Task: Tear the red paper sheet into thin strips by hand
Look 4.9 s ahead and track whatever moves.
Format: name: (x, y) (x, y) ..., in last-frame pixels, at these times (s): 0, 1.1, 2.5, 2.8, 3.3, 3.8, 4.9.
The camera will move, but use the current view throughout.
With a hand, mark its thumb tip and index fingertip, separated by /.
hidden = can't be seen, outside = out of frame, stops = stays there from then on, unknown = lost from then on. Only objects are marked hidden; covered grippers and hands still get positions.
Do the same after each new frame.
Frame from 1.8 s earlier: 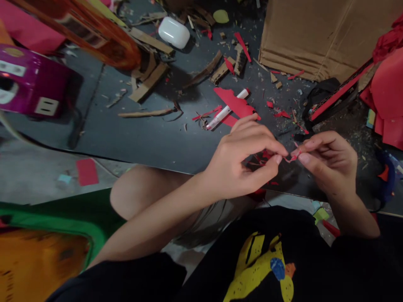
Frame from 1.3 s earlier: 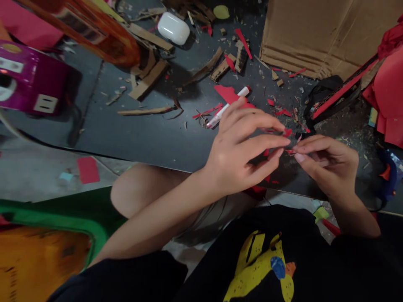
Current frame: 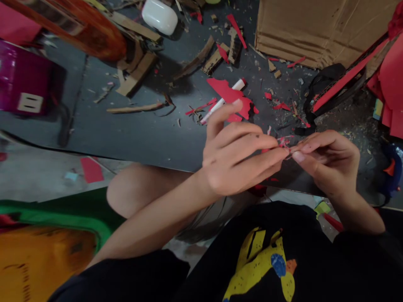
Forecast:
small frayed red paper piece: (289, 151) (287, 144) (289, 146) (289, 146) (290, 144) (287, 142) (285, 141)
left hand: (287, 155)/(285, 159) (286, 151)/(285, 154) (286, 149)/(292, 149) (286, 147)/(290, 147) (286, 145)/(295, 146) (282, 143)/(294, 155) (280, 143)/(282, 154)
right hand: (291, 156)/(299, 154) (290, 157)/(295, 162) (290, 153)/(302, 162) (288, 155)/(302, 163) (291, 151)/(305, 161) (282, 155)/(290, 166) (288, 151)/(302, 159)

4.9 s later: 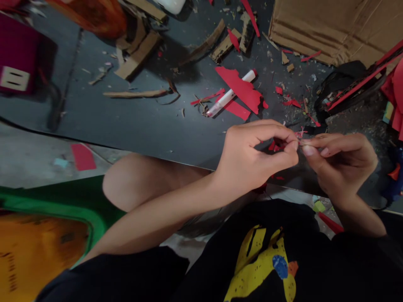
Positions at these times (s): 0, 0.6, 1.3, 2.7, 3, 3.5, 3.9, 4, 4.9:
small frayed red paper piece: (300, 140) (301, 138) (302, 143) (301, 139) (302, 146) (304, 146) (303, 147) (304, 147) (302, 150)
left hand: (294, 142)/(296, 153) (275, 132)/(271, 157) (297, 145)/(301, 147) (280, 128)/(280, 146) (297, 144)/(299, 149) (303, 143)/(307, 143) (302, 142)/(307, 144) (302, 144)/(306, 143) (297, 149)/(298, 151)
right hand: (302, 151)/(317, 160) (309, 143)/(325, 149) (303, 149)/(319, 151) (307, 143)/(320, 145) (303, 147)/(318, 142) (302, 156)/(322, 138) (304, 153)/(321, 135) (306, 151)/(317, 135) (303, 149)/(324, 140)

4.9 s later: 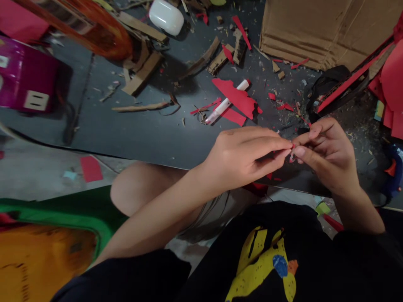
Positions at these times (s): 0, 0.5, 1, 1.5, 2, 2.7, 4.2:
left hand: (288, 150)/(289, 152) (285, 154)/(277, 159) (285, 147)/(281, 157) (286, 148)/(284, 156) (279, 138)/(277, 153) (267, 129)/(290, 124) (283, 143)/(283, 153)
right hand: (293, 150)/(313, 140) (286, 156)/(309, 145) (287, 159)/(310, 148) (285, 159)/(305, 154) (292, 156)/(309, 152) (291, 155)/(307, 151) (286, 155)/(308, 153)

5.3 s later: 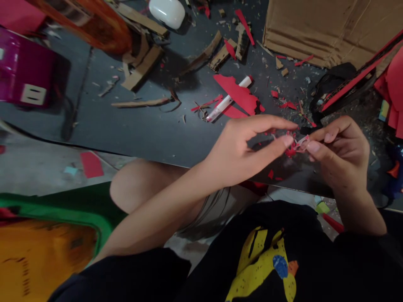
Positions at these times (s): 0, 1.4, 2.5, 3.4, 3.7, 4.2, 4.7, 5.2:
small frayed red paper piece: (301, 144) (303, 140) (299, 152) (297, 141) (295, 142) (295, 141) (295, 141) (297, 143)
left hand: (293, 141)/(300, 134) (298, 158)/(302, 149) (296, 149)/(297, 148) (293, 150)/(294, 153) (294, 149)/(293, 152) (288, 145)/(289, 150) (289, 146)/(292, 156) (294, 149)/(295, 154)
right hand: (307, 145)/(326, 143) (314, 138)/(327, 135) (300, 156)/(295, 157) (292, 152)/(292, 156) (293, 150)/(290, 155) (292, 151)/(290, 153) (293, 155)/(290, 152) (297, 154)/(292, 154)

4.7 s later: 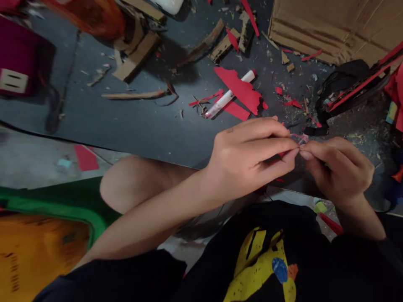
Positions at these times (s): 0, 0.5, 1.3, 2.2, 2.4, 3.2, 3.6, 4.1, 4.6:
small frayed red paper piece: (301, 143) (303, 145) (303, 146) (298, 151) (299, 150) (304, 145) stops
right hand: (298, 157)/(295, 153) (302, 157)/(297, 156) (300, 157)/(294, 157) (296, 155)/(294, 163) (298, 154)/(296, 161) (301, 152)/(299, 156) (298, 154)/(295, 156) (296, 150)/(294, 159) (300, 150)/(299, 157)

